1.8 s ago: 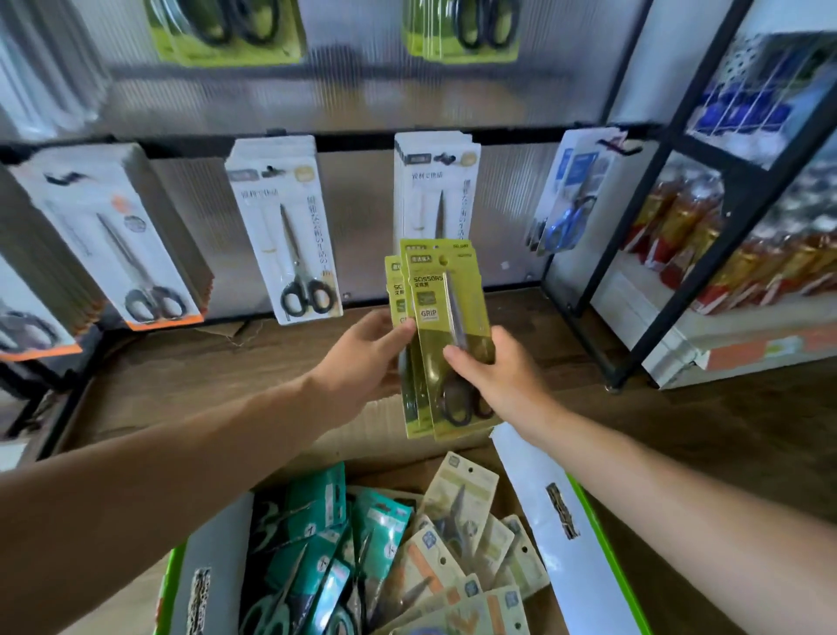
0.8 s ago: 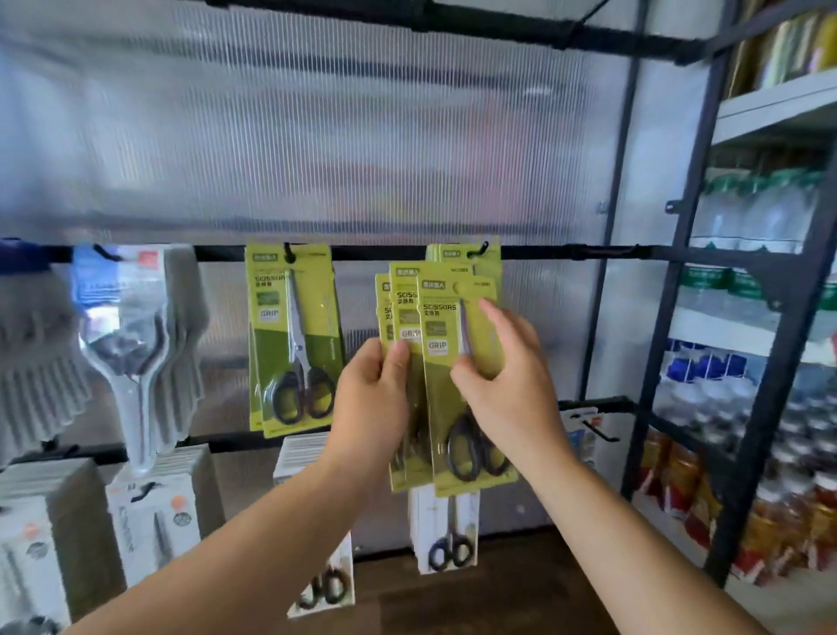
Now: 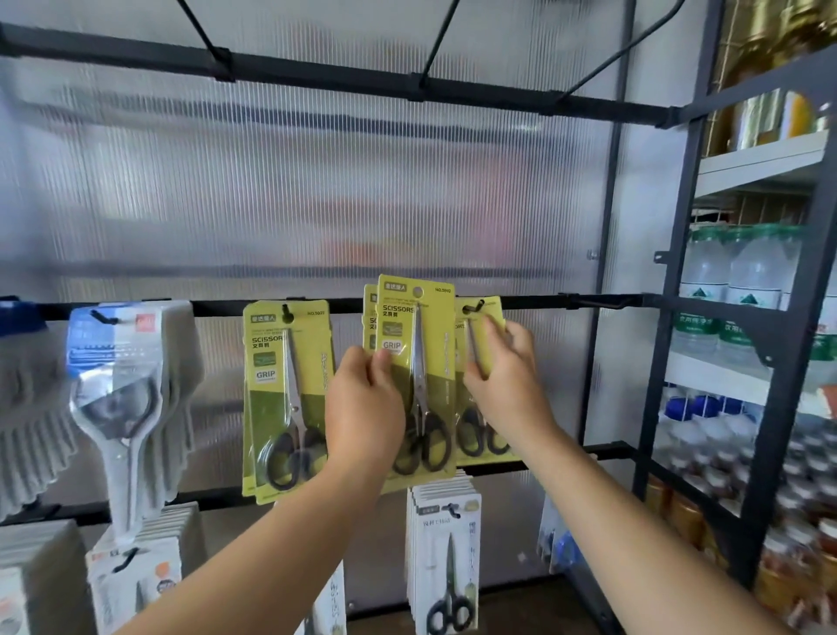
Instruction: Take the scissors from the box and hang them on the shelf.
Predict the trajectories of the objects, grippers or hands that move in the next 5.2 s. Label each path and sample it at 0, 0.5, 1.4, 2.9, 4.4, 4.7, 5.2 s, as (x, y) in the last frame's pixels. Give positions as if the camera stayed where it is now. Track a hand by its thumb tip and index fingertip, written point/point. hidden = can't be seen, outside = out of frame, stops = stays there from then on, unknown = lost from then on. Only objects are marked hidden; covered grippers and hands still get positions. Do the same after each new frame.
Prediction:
yellow-green pack of black scissors: (418, 380) (459, 379) (487, 382) hidden hidden hidden hidden
yellow-green pack of black scissors: (373, 367) (412, 364) (440, 382) (483, 383) stops
left hand: (375, 342)/(387, 368) (419, 342)/(417, 378) (421, 336)/(422, 368) (421, 615)/(422, 548) outside outside outside
right hand: (470, 358)/(487, 309) (467, 336)/(489, 291) (473, 349)/(485, 309) (477, 598)/(492, 526) outside outside outside

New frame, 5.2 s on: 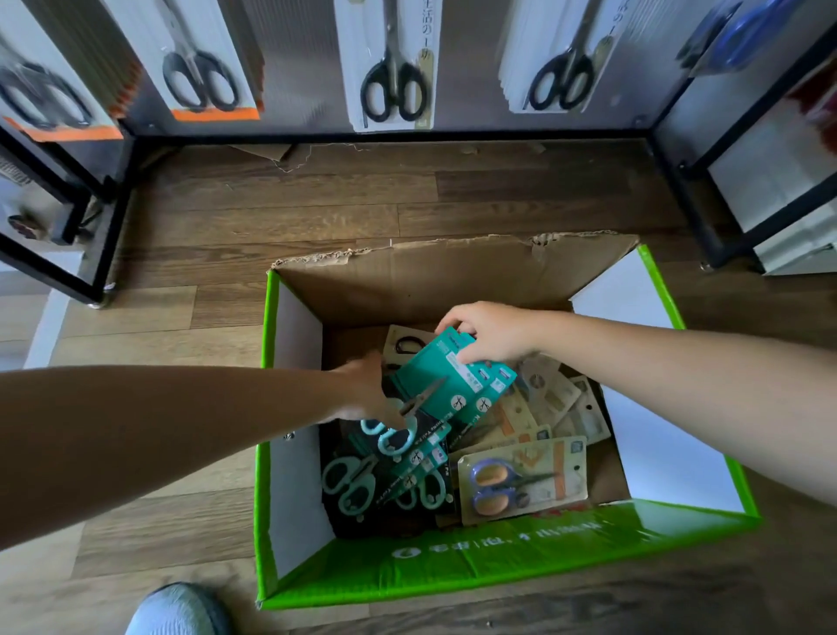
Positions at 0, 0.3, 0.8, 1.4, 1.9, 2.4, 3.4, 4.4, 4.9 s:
teal pack of mint scissors: (429, 390) (466, 354) (516, 361) (497, 405) (470, 367) (564, 269) outside hidden outside
teal pack of mint scissors: hidden hidden hidden (426, 335) (455, 293) (538, 177) outside hidden hidden
left hand: (408, 426)/(387, 372) (389, 438)/(371, 372) (407, 440)/(404, 398) (443, 349)/(437, 326) (475, 279)/(478, 294) (577, 267)/(566, 261) outside unknown
right hand: (461, 355)/(438, 334) (499, 326)/(487, 315) (542, 314)/(514, 305) (500, 339)/(492, 330) (488, 304)/(488, 284) (567, 188)/(562, 156) outside unknown

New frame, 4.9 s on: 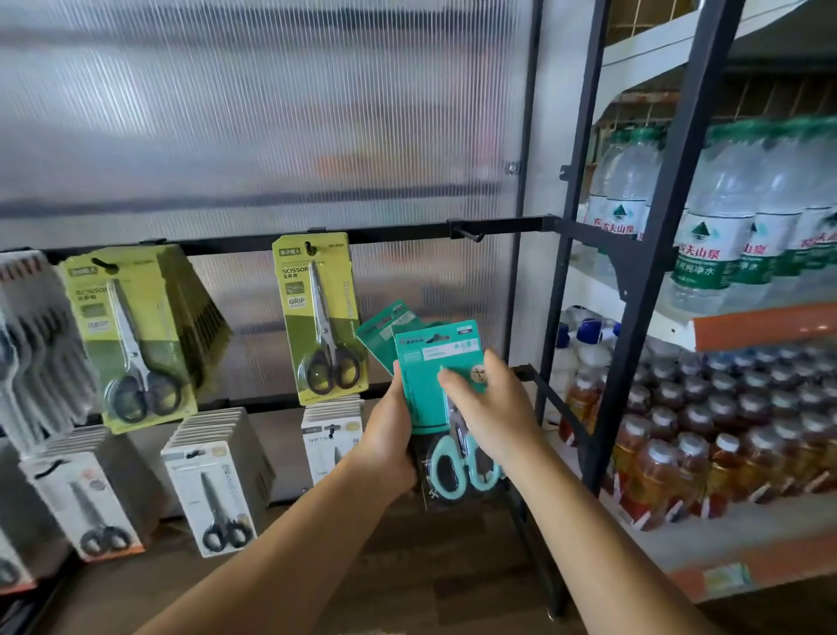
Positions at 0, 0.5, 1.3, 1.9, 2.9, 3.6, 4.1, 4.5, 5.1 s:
teal pack of mint scissors: (451, 410) (404, 409) (377, 426) (460, 375) (457, 280) (389, 241) stops
teal pack of mint scissors: hidden hidden hidden (435, 395) (406, 352) (413, 362) (446, 331) (489, 300) (489, 297)
teal pack of mint scissors: hidden hidden hidden hidden hidden hidden (393, 340) (415, 322) (408, 322)
teal pack of mint scissors: (396, 347) (385, 353) (387, 361) (425, 330) (381, 262) (374, 287) (372, 277) (380, 255) (375, 255)
left hand: (410, 360)/(456, 378) (379, 355)/(445, 362) (355, 364)/(437, 376) (443, 363)/(456, 360) (393, 295)/(397, 313) (394, 317)/(406, 319) (399, 306)/(405, 304) (401, 290)/(407, 288) (391, 291)/(392, 286)
right hand: (442, 370)/(449, 369) (426, 366)/(443, 375) (428, 380)/(424, 375) (496, 337)/(513, 315) (480, 254)/(484, 242) (399, 333)/(425, 299) (433, 311)/(466, 292) (481, 282)/(520, 243) (488, 278)/(518, 238)

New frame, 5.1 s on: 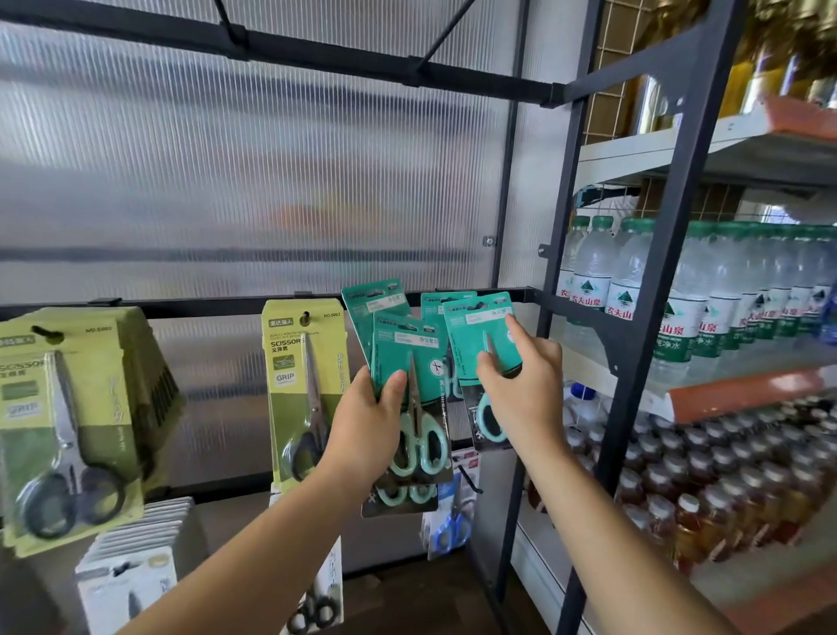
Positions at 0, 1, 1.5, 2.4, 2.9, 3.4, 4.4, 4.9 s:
teal pack of mint scissors: (489, 371) (489, 360) (485, 365) (486, 369) (489, 363) (462, 372) (466, 392) (475, 374)
teal pack of mint scissors: (413, 399) (421, 396) (421, 395) (424, 401) (423, 404) (417, 406) (419, 413) (426, 412)
teal pack of mint scissors: (379, 327) (387, 325) (387, 323) (391, 325) (390, 327) (391, 331) (400, 335) (403, 337)
left hand: (399, 367)/(393, 359) (406, 362)/(410, 365) (405, 360)/(411, 356) (408, 365)/(414, 364) (409, 366)/(415, 370) (413, 369)/(413, 370) (422, 378)/(428, 370) (427, 374)/(431, 366)
right hand: (489, 352)/(515, 313) (488, 348)/(516, 302) (493, 349)/(514, 304) (490, 368)/(515, 311) (499, 334)/(502, 297) (483, 352)/(492, 312) (480, 354)/(476, 356) (486, 346)/(488, 336)

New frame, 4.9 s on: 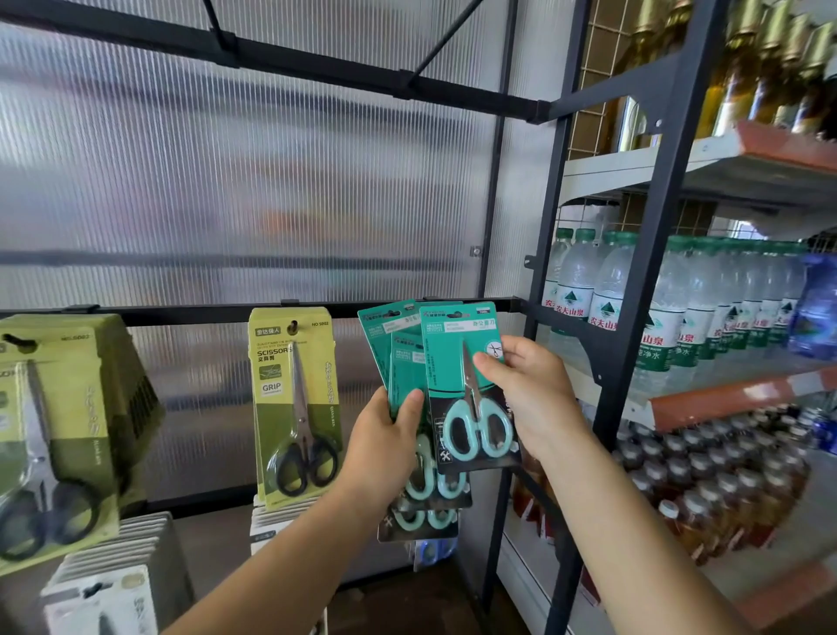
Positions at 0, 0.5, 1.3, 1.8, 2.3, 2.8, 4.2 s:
teal pack of mint scissors: (468, 386) (481, 377) (467, 380) (443, 362) (441, 351) (441, 351) hidden
teal pack of mint scissors: (415, 422) (411, 416) (403, 419) (388, 422) (405, 415) (443, 410) (433, 347)
teal pack of mint scissors: hidden hidden hidden hidden hidden (413, 450) (394, 432)
teal pack of mint scissors: (392, 347) (375, 346) (365, 347) (357, 348) (367, 348) (368, 367) (354, 348)
left hand: (416, 384)/(420, 376) (400, 381)/(396, 395) (388, 387)/(374, 384) (376, 387)/(357, 380) (390, 383)/(378, 376) (392, 385)/(400, 388) (365, 375)/(371, 377)
right hand: (474, 356)/(476, 346) (496, 345)/(487, 332) (484, 354)/(471, 345) (459, 338)/(463, 336) (473, 352)/(477, 345) (437, 394)/(450, 362) (467, 342)/(474, 331)

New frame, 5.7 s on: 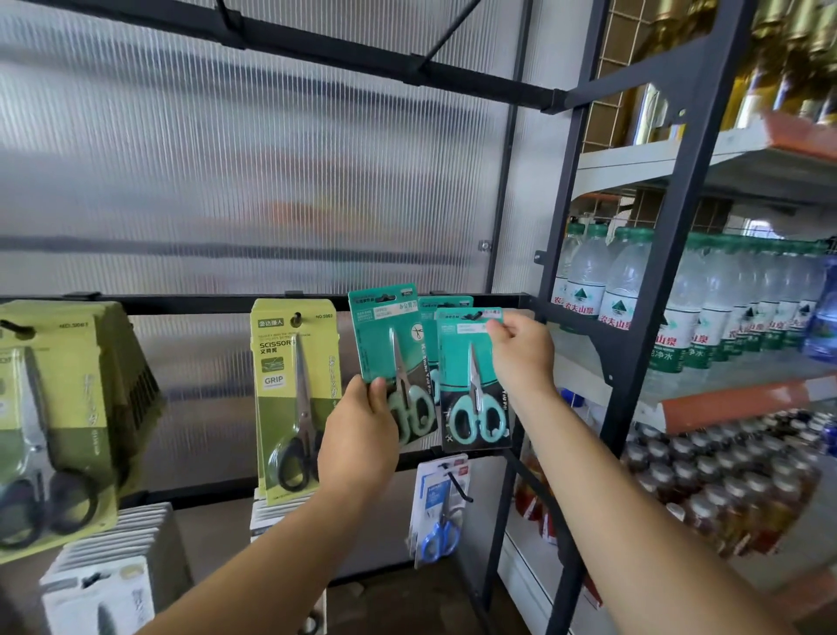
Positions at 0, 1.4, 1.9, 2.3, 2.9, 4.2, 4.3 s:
teal pack of mint scissors: (472, 378) (431, 343) stops
teal pack of mint scissors: (395, 363) (488, 382) (484, 378) (487, 374) (487, 378) (466, 374) (462, 371)
left hand: (373, 370)/(386, 395) (467, 397)/(444, 342) (462, 395)/(439, 328) (465, 390)/(452, 319) (464, 391)/(450, 317) (436, 389)/(428, 318) (436, 394)/(429, 322)
right hand: (494, 318)/(486, 320) (499, 347)/(512, 304) (479, 341)/(509, 301) (484, 336)/(510, 296) (484, 334)/(506, 297) (472, 322)/(465, 323) (470, 326)/(466, 323)

